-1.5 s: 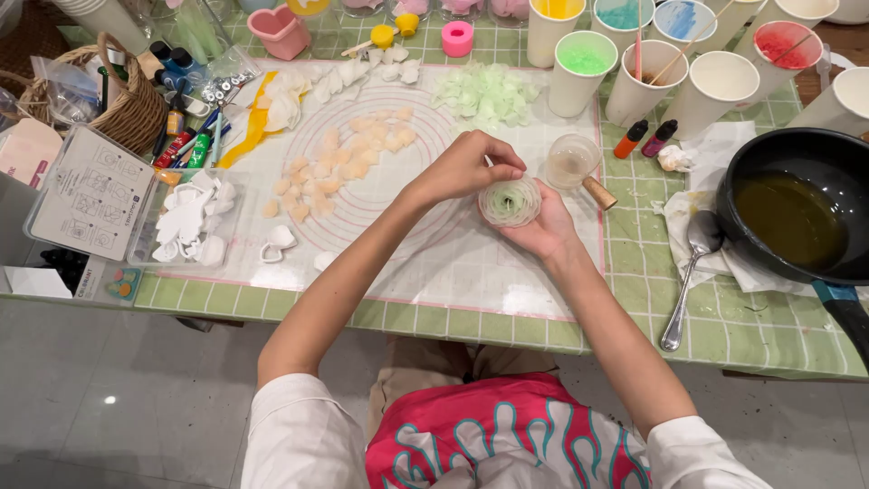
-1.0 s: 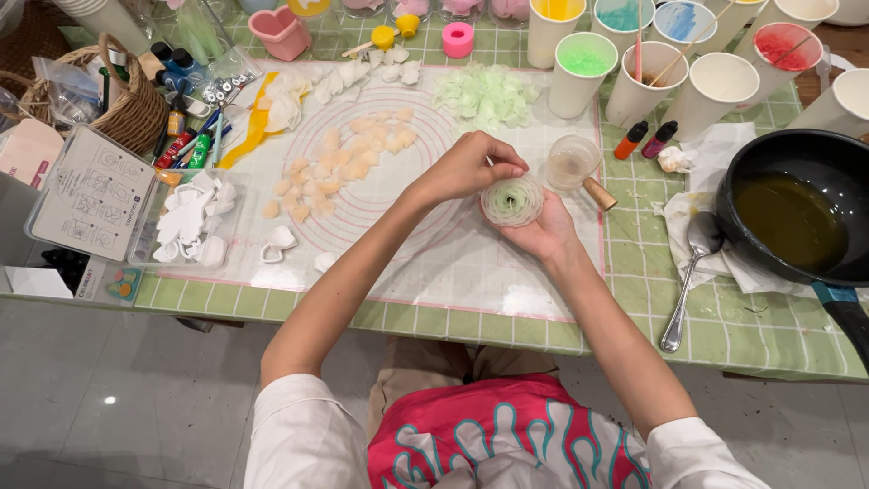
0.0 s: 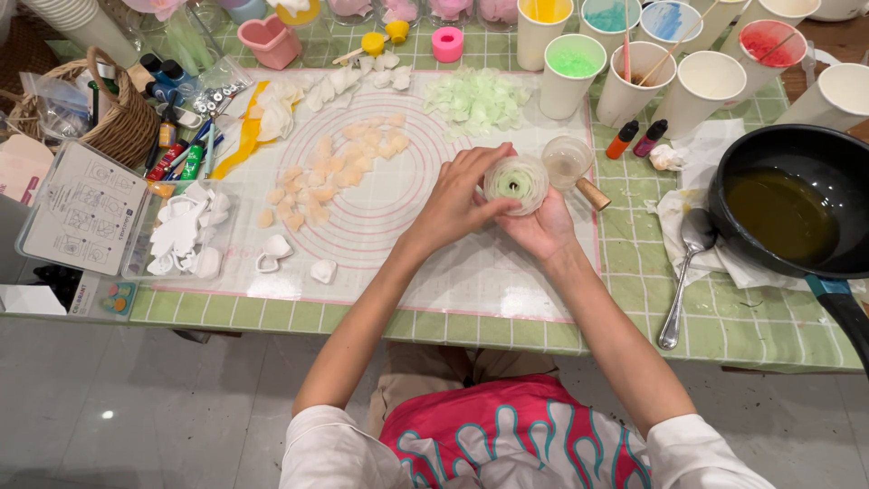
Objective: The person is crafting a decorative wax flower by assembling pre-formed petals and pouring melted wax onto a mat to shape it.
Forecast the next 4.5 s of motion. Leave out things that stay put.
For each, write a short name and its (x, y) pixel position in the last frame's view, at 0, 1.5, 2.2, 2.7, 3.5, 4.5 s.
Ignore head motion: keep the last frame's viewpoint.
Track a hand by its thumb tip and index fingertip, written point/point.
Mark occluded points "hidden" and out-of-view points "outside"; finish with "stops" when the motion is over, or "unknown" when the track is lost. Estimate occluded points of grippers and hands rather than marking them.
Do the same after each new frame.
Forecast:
green and white wax flower: (515, 186) (510, 194) (497, 200) (500, 207) (501, 198) (512, 195)
white wax petal: hidden hidden (404, 73) (461, 91) (566, 124) (516, 167)
left hand: (512, 208)/(508, 146) (329, 97)/(326, 99) (406, 78)/(407, 68) (553, 147)/(563, 142) (569, 118)/(567, 112) (504, 161)/(513, 159)
right hand: (532, 166)/(505, 149) (521, 175)/(500, 155) (508, 179)/(483, 163) (511, 180)/(486, 171) (520, 180)/(497, 155) (526, 172)/(501, 159)

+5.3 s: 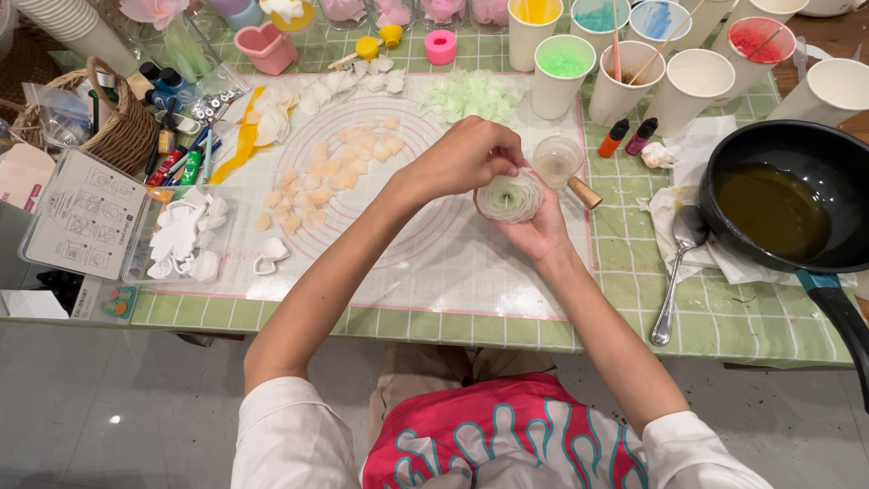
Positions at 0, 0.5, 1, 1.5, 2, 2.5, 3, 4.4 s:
left hand: (507, 172)/(517, 165) (494, 178)/(504, 171) (504, 182)/(509, 178) (505, 182)/(512, 178) (507, 182)/(513, 179) (507, 177)/(513, 176) (505, 178)/(511, 175) (496, 151)/(513, 153)
right hand: (526, 164)/(508, 153) (520, 165)/(489, 158) (516, 175)/(493, 171) (516, 174)/(497, 172) (514, 171)/(496, 170) (519, 171)/(496, 168) (518, 173)/(490, 167) (511, 175)/(488, 157)

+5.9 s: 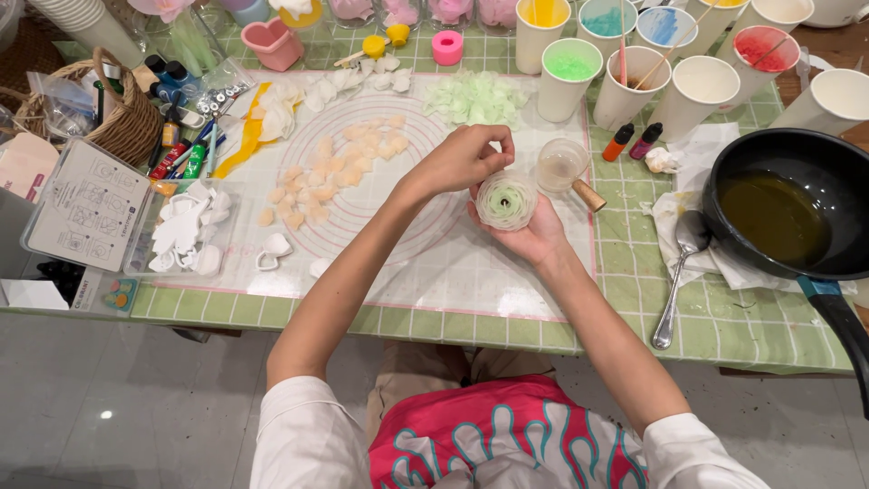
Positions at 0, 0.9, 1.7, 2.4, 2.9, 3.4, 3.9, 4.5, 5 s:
green and white wax flower: (506, 201) (510, 199) (506, 199) (507, 201) (503, 204) (502, 205) (502, 204) (531, 177) (514, 176)
left hand: (508, 159)/(504, 162) (511, 151)/(517, 155) (513, 140)/(518, 146) (517, 167)/(523, 163) (521, 176)/(525, 172) (519, 178)/(525, 173) (518, 176)/(524, 173) (512, 221)/(510, 127) (502, 218)/(504, 124)
right hand: (516, 176)/(490, 168) (520, 174)/(502, 165) (517, 172)/(492, 165) (518, 172)/(494, 166) (514, 176)/(488, 171) (511, 177)/(488, 176) (512, 177)/(486, 173) (546, 163)/(512, 145) (530, 169)/(497, 143)

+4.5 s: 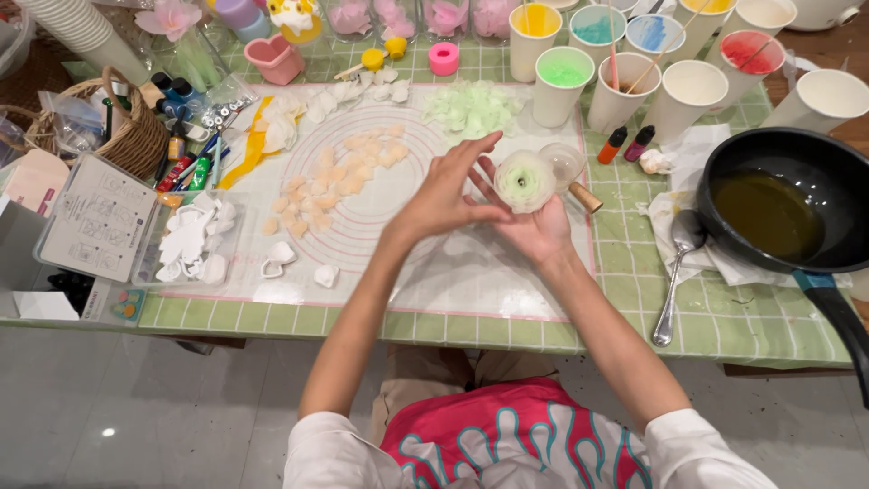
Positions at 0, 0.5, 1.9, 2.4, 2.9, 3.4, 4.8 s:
green and white wax flower: (524, 182) (506, 182) (489, 146) (490, 154) (488, 156) (484, 160) (486, 164)
left hand: (505, 225)/(501, 133) (495, 223)/(494, 131) (466, 142)/(469, 109) (468, 138)/(469, 117) (465, 134)/(469, 115) (466, 135)/(469, 119) (465, 143)/(471, 127)
right hand: (538, 168)/(504, 151) (522, 174)/(489, 149) (504, 135)/(480, 113) (503, 134)/(481, 116) (504, 136)/(480, 121) (502, 137)/(476, 131) (497, 137)/(461, 144)

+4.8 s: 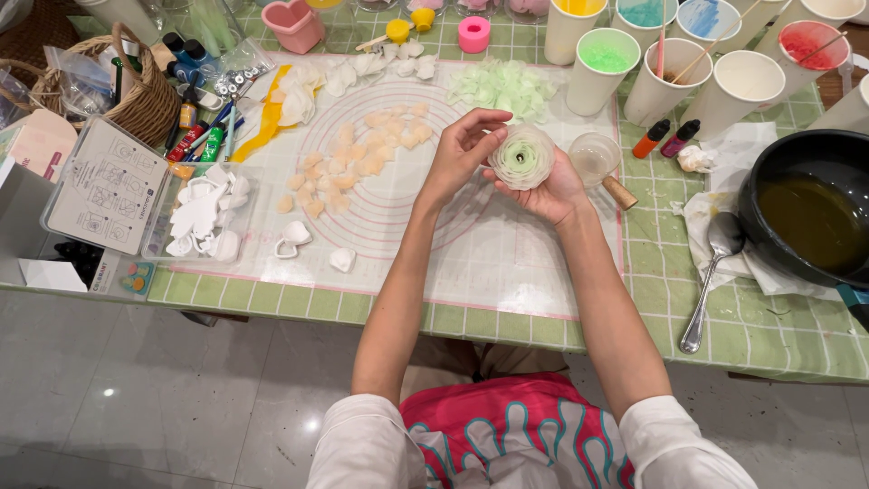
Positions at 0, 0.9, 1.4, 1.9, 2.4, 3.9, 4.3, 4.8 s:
right hand: (535, 129)/(495, 135) (537, 129)/(495, 135) (533, 129)/(493, 135) (535, 129)/(493, 134) (538, 129)/(499, 127) (547, 123)/(510, 115) (548, 127)/(519, 101) (551, 126)/(520, 101)

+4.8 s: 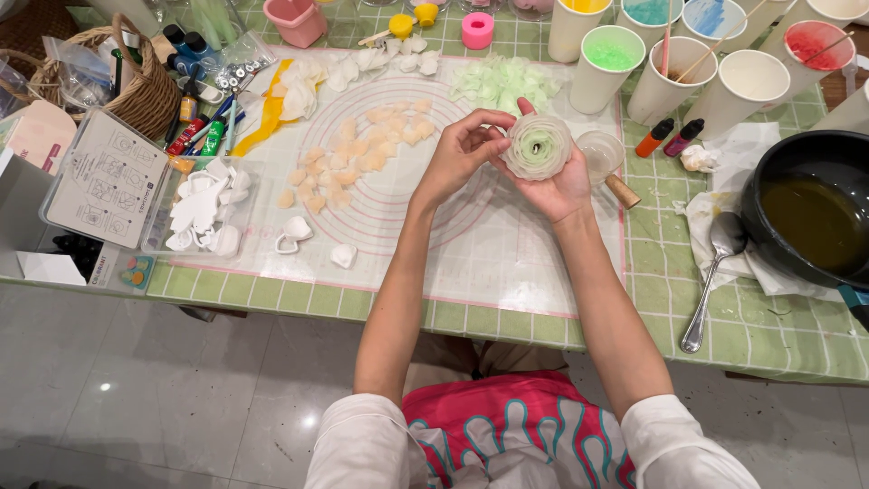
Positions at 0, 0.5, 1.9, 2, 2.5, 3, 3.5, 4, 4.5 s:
green and white wax flower: (536, 147) (537, 146) (521, 151) (511, 154) (496, 171) (522, 132) (520, 120) (499, 120) (512, 118)
left hand: (509, 145)/(514, 124) (508, 151)/(516, 125) (504, 139)/(504, 106) (505, 138)/(509, 113) (522, 143)/(512, 145) (500, 148)/(491, 79) (524, 170)/(499, 93) (492, 156)/(492, 92) (491, 131)/(495, 108)
right hand: (553, 124)/(522, 98) (554, 123)/(520, 100) (556, 113)/(501, 114) (551, 116)/(497, 121) (536, 122)/(470, 152) (563, 111)/(507, 103) (564, 114)/(508, 98) (560, 112)/(493, 114) (573, 112)/(507, 100)

